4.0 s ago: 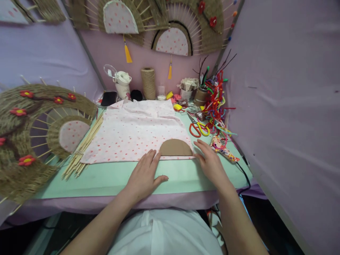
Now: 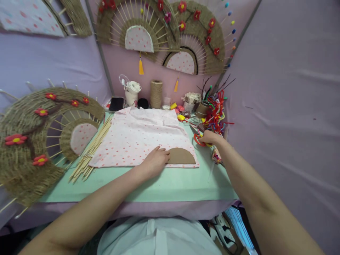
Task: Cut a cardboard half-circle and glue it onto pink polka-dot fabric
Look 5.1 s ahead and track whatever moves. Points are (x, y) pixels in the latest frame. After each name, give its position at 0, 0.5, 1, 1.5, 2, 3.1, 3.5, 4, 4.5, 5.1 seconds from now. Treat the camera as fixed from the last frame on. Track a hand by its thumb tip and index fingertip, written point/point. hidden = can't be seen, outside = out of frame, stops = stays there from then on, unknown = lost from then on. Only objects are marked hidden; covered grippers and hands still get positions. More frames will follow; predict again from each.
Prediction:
red and yellow scissors: hidden (212, 154) (210, 174) (210, 172) (190, 200) (163, 200) (161, 197) (159, 197) (158, 198) (161, 201)
left hand: (166, 160)/(167, 164) (167, 161)/(168, 163) (168, 160)/(169, 162) (169, 160)/(170, 162) (158, 168)/(162, 163) (159, 166)/(160, 167) stops

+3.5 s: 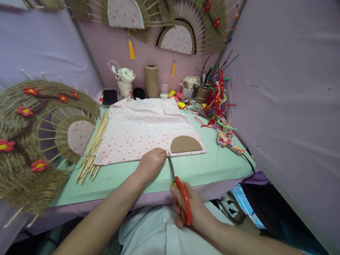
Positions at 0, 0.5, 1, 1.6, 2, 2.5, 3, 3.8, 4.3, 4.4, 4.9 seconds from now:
brown cardboard half-circle: (185, 145) (185, 145) (185, 145) (185, 145) (185, 145) (185, 145) (185, 145) (197, 102) (193, 109) stops
red and yellow scissors: (177, 186) (175, 187) (175, 187) (179, 191) (201, 189) (202, 121) stops
right hand: (170, 182)/(175, 190) (168, 181)/(174, 189) (167, 182)/(173, 190) (172, 185)/(177, 195) (192, 184)/(198, 186) (201, 122)/(206, 119) (189, 133)/(188, 126) (198, 99)/(200, 101) (201, 127)/(201, 127) (200, 134)/(200, 133) (189, 156)/(185, 156)

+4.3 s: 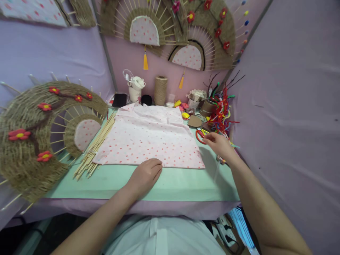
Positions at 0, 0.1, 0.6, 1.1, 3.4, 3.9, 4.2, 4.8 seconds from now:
pink polka-dot fabric: (149, 137) (149, 137) (149, 137) (150, 136) (146, 146) (157, 151) (147, 151) (151, 149)
left hand: (161, 168)/(164, 168) (161, 168)/(164, 168) (161, 168)/(164, 168) (163, 171)/(168, 167) (165, 162)/(169, 152) (162, 179)/(180, 181) (166, 189)/(185, 193) (167, 193)/(185, 196)
right hand: (202, 140)/(202, 140) (200, 147)/(201, 146) (186, 168)/(183, 168) (186, 163)/(184, 165) (174, 112)/(176, 110) (204, 131)/(208, 128) (123, 138)/(119, 134) (117, 146)/(118, 143)

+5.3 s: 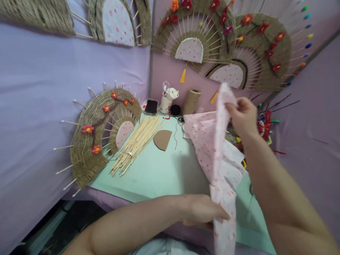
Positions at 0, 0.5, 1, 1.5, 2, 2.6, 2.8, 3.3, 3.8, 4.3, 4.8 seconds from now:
red and yellow scissors: hidden hidden hidden hidden hidden (243, 157) (236, 157) (232, 165) (224, 176) (277, 193) hidden
pink polka-dot fabric: (218, 152) (219, 171) (189, 165) (191, 164) (191, 161) (184, 163) (183, 163) (185, 162) (183, 163) (192, 167) (197, 176)
left hand: (227, 219)/(225, 221) (203, 188)/(206, 190) (168, 173)/(177, 177) (170, 176)/(175, 174) (168, 173)/(170, 168) (168, 175)/(170, 168) (167, 174)/(170, 168) (165, 174)/(171, 169) (166, 173)/(172, 170) (167, 171)/(175, 172) (168, 181)/(174, 180)

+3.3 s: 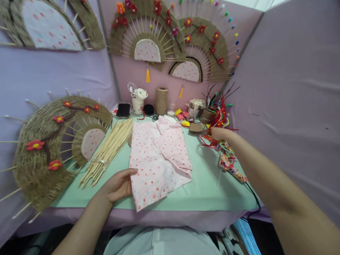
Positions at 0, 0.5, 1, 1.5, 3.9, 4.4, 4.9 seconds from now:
red and yellow scissors: (198, 149) (188, 160) (226, 163) hidden hidden (188, 245) (190, 247)
pink polka-dot fabric: (158, 157) (157, 158) (165, 160) (169, 167) stops
left hand: (139, 173)/(148, 167) (139, 172)/(148, 168) (141, 170)/(151, 169) (142, 178)/(150, 176) (153, 211)/(150, 211) stops

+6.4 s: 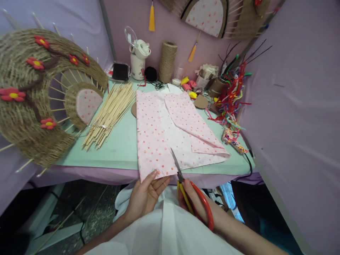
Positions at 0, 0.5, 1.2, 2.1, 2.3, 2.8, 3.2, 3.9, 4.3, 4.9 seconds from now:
red and yellow scissors: (185, 184) (184, 182) (181, 176) (181, 173) (181, 172) (180, 168) (178, 164) (177, 159) (176, 157) (176, 155)
left hand: (158, 172)/(156, 169) (158, 173)/(155, 169) (158, 174)/(157, 167) (157, 173)/(155, 169) (157, 174)/(155, 168) (157, 174)/(155, 170) (157, 173)/(154, 170) (157, 174)/(157, 166) (157, 174)/(157, 166) (159, 172)/(162, 172)
right hand: (182, 178)/(182, 206) (181, 176)/(184, 209) (178, 166)/(174, 189) (177, 161)/(176, 190) (175, 160)/(177, 189) (174, 156)/(176, 184) (173, 154)/(176, 183) (171, 149)/(169, 170) (169, 147)/(168, 167) (166, 146)/(169, 165)

